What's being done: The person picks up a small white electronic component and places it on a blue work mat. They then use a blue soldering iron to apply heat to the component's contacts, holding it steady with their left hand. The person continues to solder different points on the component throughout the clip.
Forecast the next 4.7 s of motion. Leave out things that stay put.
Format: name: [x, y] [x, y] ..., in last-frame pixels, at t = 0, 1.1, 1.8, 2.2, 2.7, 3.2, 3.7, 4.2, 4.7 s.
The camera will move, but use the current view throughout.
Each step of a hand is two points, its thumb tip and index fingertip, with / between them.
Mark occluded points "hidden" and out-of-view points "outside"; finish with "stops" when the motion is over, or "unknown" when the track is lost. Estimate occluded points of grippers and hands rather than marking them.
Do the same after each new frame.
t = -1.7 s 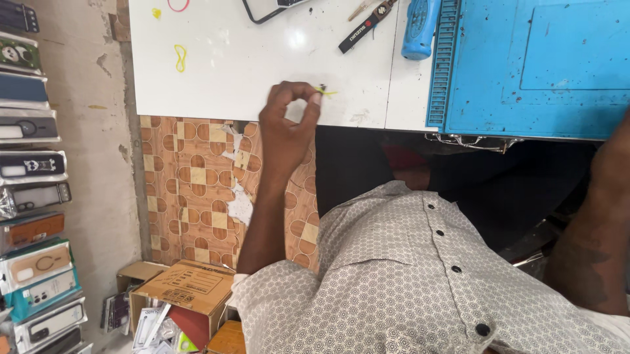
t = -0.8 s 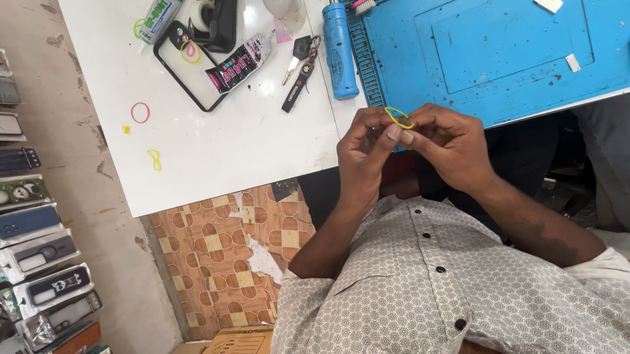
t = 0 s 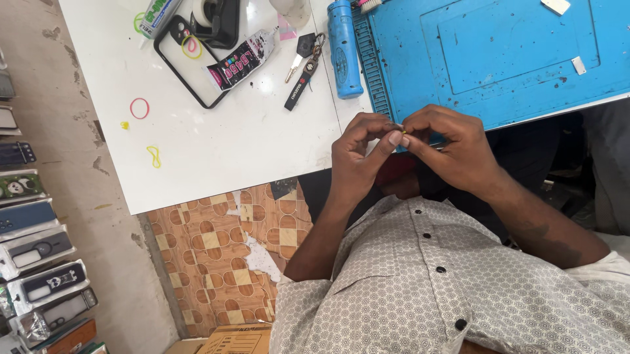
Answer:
yellow rubber band: [403, 131] [270, 121] stops
small narrow white component: [579, 65] [579, 65] [579, 65] [579, 65] [579, 65] [568, 59] [564, 55] stops
left hand: [396, 135]/[398, 129] [253, 112]/[243, 106] [249, 110]/[237, 104] stops
right hand: [403, 140]/[406, 133] [591, 0]/outside [580, 22]/[555, 7] outside/[609, 24] [610, 63]/[580, 58] [599, 71]/[573, 64] [590, 76]/[559, 66] [597, 73]/[573, 63] [579, 79]/[556, 79]

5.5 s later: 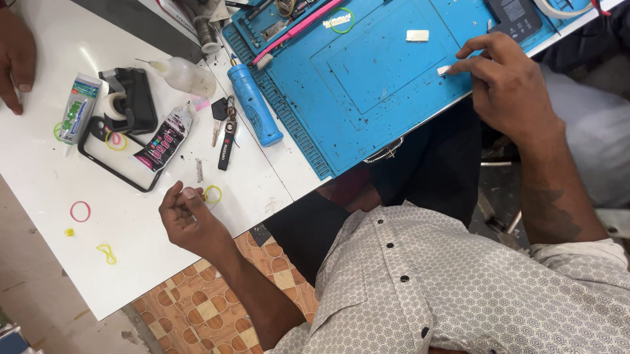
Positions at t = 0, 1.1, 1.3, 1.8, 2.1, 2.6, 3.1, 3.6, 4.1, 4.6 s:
blue soldering iron: [254, 105] [254, 105] [254, 105] [239, 119] [297, 150] [483, 171] [493, 170] [501, 169] stops
left hand: [188, 190]/[179, 185] [228, 177]/[209, 169] [282, 138]/[239, 121] [254, 139]/[220, 123] [317, 180]/[298, 150] [404, 221]/[405, 187] [316, 166]/[299, 140] stops
right hand: [477, 74]/[454, 75] [484, 63]/[463, 65] [480, 62]/[464, 66] [464, 84]/[452, 83] [416, 135]/[395, 129] [497, 122]/[450, 136] [490, 137]/[464, 113] [499, 139]/[469, 108] stops

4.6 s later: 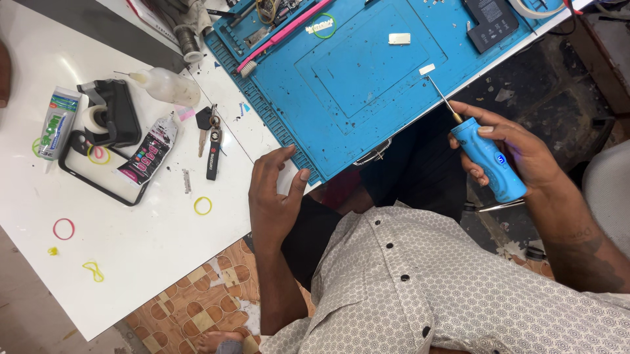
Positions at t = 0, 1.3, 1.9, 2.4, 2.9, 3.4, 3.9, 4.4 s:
blue soldering iron: [488, 160] [484, 165] [478, 168] [453, 184] [431, 187] [426, 187] [419, 186] [418, 177]
right hand: [484, 131]/[453, 105] [478, 138]/[447, 112] [472, 141]/[441, 118] [439, 160]/[408, 139] [411, 163]/[385, 137] [407, 163]/[381, 139] [400, 161]/[374, 137] [398, 153]/[373, 129]

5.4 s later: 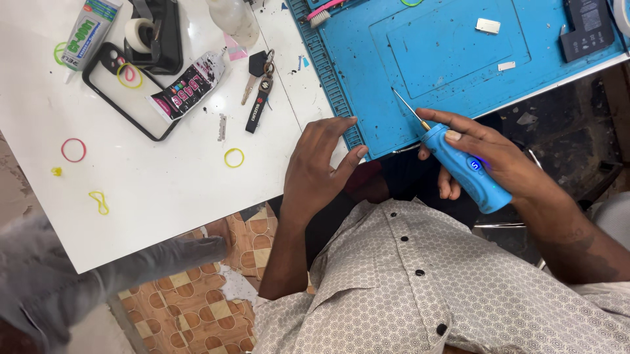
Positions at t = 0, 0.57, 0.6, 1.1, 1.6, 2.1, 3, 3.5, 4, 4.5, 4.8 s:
blue soldering iron: [466, 169] [469, 160] [467, 157] [424, 131] [420, 129] [427, 120] [426, 106] [428, 114] [440, 98] [447, 134] [439, 143]
left hand: [366, 149]/[351, 120] [368, 150]/[355, 121] [368, 150]/[355, 121] [368, 139]/[345, 109] [368, 138]/[342, 108] [370, 139]/[349, 112] [377, 150]/[358, 114] [397, 160]/[381, 117] [396, 172]/[391, 124] [397, 176]/[391, 139] [408, 246]/[424, 231]
right hand: [449, 135]/[422, 113] [445, 135]/[430, 99] [443, 134]/[432, 96] [389, 121]/[372, 88] [383, 112]/[363, 81] [393, 111]/[369, 83] [384, 97]/[371, 65] [397, 110]/[384, 72] [418, 106]/[399, 67] [411, 128]/[393, 82] [399, 135]/[377, 89]

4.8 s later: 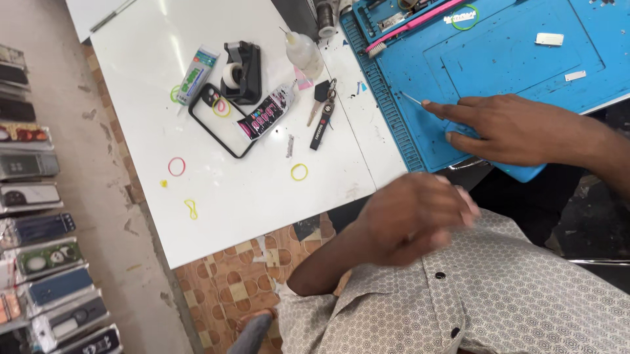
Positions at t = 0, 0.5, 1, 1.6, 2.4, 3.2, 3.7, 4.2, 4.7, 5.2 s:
blue soldering iron: [494, 151] [502, 157] [490, 159] [499, 131] [496, 122] [497, 122] [500, 108] stops
left hand: [449, 240]/[468, 229] outside [419, 99]/[425, 89] [372, 101]/[384, 70] [382, 101]/[392, 86] [384, 101]/[395, 89] [384, 99]/[393, 82] [384, 102]/[394, 86] [382, 99]/[391, 83] [378, 102]/[389, 82]
right hand: [450, 144]/[428, 104] [448, 145]/[428, 112] [445, 141]/[434, 116] [463, 128]/[444, 88] [470, 123]/[452, 88] [475, 128]/[452, 90] [479, 119]/[453, 87] [481, 118]/[452, 88] [478, 117]/[451, 87] [489, 119]/[450, 88]

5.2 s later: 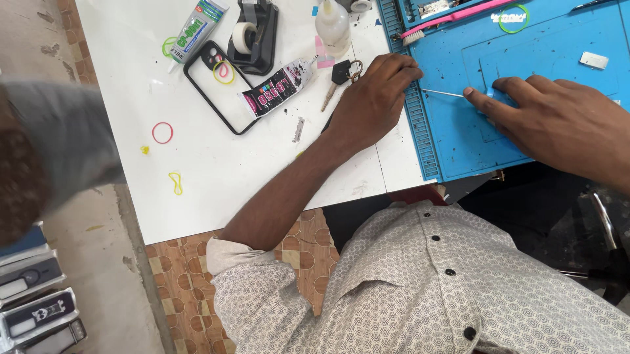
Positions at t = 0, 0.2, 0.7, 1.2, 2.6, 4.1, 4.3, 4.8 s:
blue soldering iron: [524, 118] [524, 116] [529, 116] [526, 131] [491, 183] [488, 178] [489, 179] [495, 175]
left hand: [398, 93]/[415, 74] [402, 91]/[414, 75] [401, 94]/[415, 77] [398, 95]/[415, 79] [398, 104]/[423, 92] [397, 104]/[421, 91] [396, 104]/[421, 90] [396, 102]/[421, 83]
right hand: [506, 129]/[473, 91] [509, 130]/[477, 90] [513, 138]/[480, 95] [495, 146]/[475, 107] [457, 162]/[448, 125] [453, 158]/[447, 118] [454, 159]/[448, 122] [460, 155]/[453, 114]

